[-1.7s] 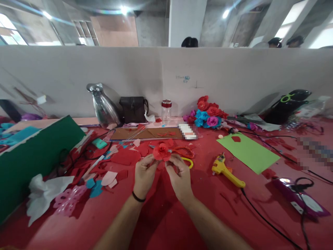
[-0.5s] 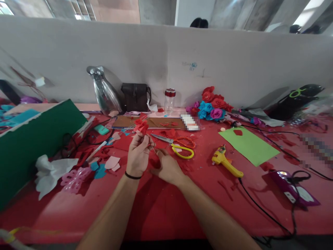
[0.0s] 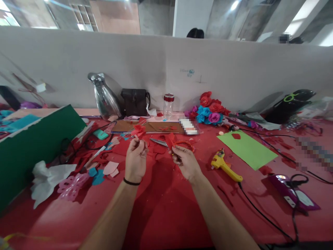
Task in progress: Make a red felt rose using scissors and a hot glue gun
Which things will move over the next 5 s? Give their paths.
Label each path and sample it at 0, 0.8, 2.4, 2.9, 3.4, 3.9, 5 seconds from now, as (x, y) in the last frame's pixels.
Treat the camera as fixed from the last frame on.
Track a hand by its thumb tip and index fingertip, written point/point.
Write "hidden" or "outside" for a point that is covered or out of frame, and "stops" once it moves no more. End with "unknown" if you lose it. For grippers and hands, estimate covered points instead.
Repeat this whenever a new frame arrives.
red felt rose: (138, 132) (137, 140) hidden (114, 136) (142, 144) (148, 150) (154, 151)
yellow hot glue gun: (221, 163) (221, 163) (221, 163) (220, 163) (219, 162) (190, 169) (168, 168)
red felt petal: (170, 141) (161, 153) hidden (139, 143) (149, 161) (152, 166) (154, 170)
left hand: (145, 141)/(139, 143) (158, 146)/(156, 147) unknown
right hand: (172, 149)/(173, 150) (179, 145)/(180, 139) (193, 140)/(189, 145) (208, 150)/(206, 156) (224, 170)/(224, 160) (186, 174)/(182, 172) (163, 175)/(160, 171)

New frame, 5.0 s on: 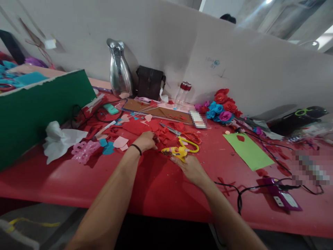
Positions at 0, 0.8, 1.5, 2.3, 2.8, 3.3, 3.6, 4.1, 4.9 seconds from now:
red felt rose: (162, 135) (162, 135) (162, 135) (159, 129) (165, 127) (170, 122) (177, 128) (176, 125) (177, 130)
yellow hot glue gun: (178, 152) (185, 157) (174, 163) (206, 163) (219, 157) stops
red felt petal: (160, 152) (160, 151) (159, 152) (161, 146) (172, 144) (182, 135) (189, 131) stops
left hand: (157, 150)/(157, 144) (156, 149)/(157, 144) (156, 150)/(157, 143) (158, 144)/(157, 140) (166, 143)/(165, 140) (170, 129)/(168, 133) (178, 134)/(175, 137) (181, 136)/(178, 139) (181, 138)/(181, 138)
right hand: (171, 157)/(167, 154) (181, 162)/(183, 162) (180, 164)/(181, 166) (213, 163)/(209, 162) (187, 146)/(185, 139) (187, 133)/(183, 134) (194, 130)/(190, 132) stops

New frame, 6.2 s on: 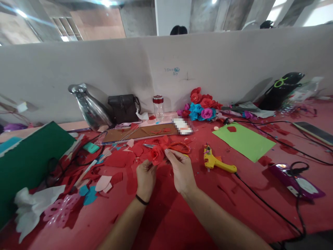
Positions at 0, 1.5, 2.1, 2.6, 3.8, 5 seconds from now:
red felt rose: (157, 154) (157, 150) (155, 152) (154, 154) (157, 152) (162, 147)
right hand: (166, 151)/(162, 151) (160, 157)/(157, 158) (157, 161)/(154, 156) (157, 162)/(153, 159) (156, 163)/(153, 157) (159, 159)/(161, 158)

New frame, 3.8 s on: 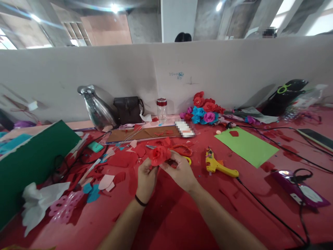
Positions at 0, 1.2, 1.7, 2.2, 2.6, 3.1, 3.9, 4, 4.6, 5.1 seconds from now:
red felt rose: (160, 153) (165, 149) (162, 164) (163, 156) (164, 149) (155, 147) (129, 142) (128, 140) (135, 168) (138, 155)
left hand: (160, 164)/(163, 162) (160, 162)/(164, 167) (159, 164)/(162, 163) (161, 163)/(162, 163) (164, 161)/(165, 159) (158, 159)/(156, 160) (138, 152)/(135, 154) (137, 150)/(133, 152) (154, 160)/(153, 159) (160, 160)/(157, 160)
right hand: (159, 163)/(156, 158) (162, 160)/(164, 159) (163, 163)/(161, 164) (163, 160)/(161, 158) (165, 157)/(166, 158) (170, 153)/(168, 154) (176, 150)/(176, 156) (170, 161)/(172, 163) (164, 162)/(166, 155) (162, 162)/(163, 155)

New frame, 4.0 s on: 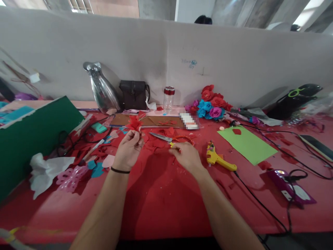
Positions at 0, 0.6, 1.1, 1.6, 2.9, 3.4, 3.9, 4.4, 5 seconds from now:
red felt rose: (134, 123) (140, 151) (143, 139) (111, 135) (148, 148) (150, 149) stops
yellow hot glue gun: (215, 158) (215, 158) (215, 158) (215, 158) (195, 165) (175, 168) (173, 167) (173, 166) (176, 165)
red felt petal: hidden (161, 151) (163, 150) (139, 136) (156, 162) (156, 168) stops
left hand: (143, 133)/(139, 135) (159, 145)/(158, 145) (164, 146)/(161, 146) (137, 132)/(131, 137) (157, 161)/(150, 161) (156, 165)/(149, 160) stops
right hand: (172, 149)/(173, 151) (167, 148)/(170, 143) (166, 148)/(167, 142) (184, 149)/(179, 139) (196, 174)/(192, 181) (170, 177)/(178, 183) (168, 176)/(178, 185) (169, 174)/(179, 182) (172, 172)/(178, 179)

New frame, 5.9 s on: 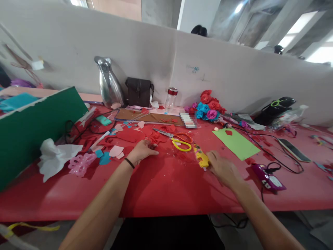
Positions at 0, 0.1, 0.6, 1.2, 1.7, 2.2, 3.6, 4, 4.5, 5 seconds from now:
red felt rose: (154, 139) (154, 136) (156, 141) (155, 131) (150, 128) (151, 131) (166, 127) (170, 127) stops
yellow hot glue gun: (201, 158) (207, 154) (211, 157) stops
red felt petal: (161, 153) (162, 151) (166, 149) (172, 131) (170, 134) (168, 134) (176, 130) (179, 127) hidden hidden
left hand: (159, 153)/(151, 149) (161, 151)/(155, 147) (166, 151)/(162, 147) (156, 136)/(151, 142) (153, 136)/(147, 138) (156, 137)/(150, 139) (170, 133)/(164, 134) (169, 134)/(165, 133) stops
right hand: (207, 164)/(206, 160) (213, 161)/(212, 157) (164, 150)/(162, 148) (175, 129)/(174, 135) (175, 131)/(175, 137) (175, 132)/(174, 138) (180, 129)/(177, 137) (180, 129)/(175, 135) (181, 131)/(176, 132) (173, 133)/(171, 129)

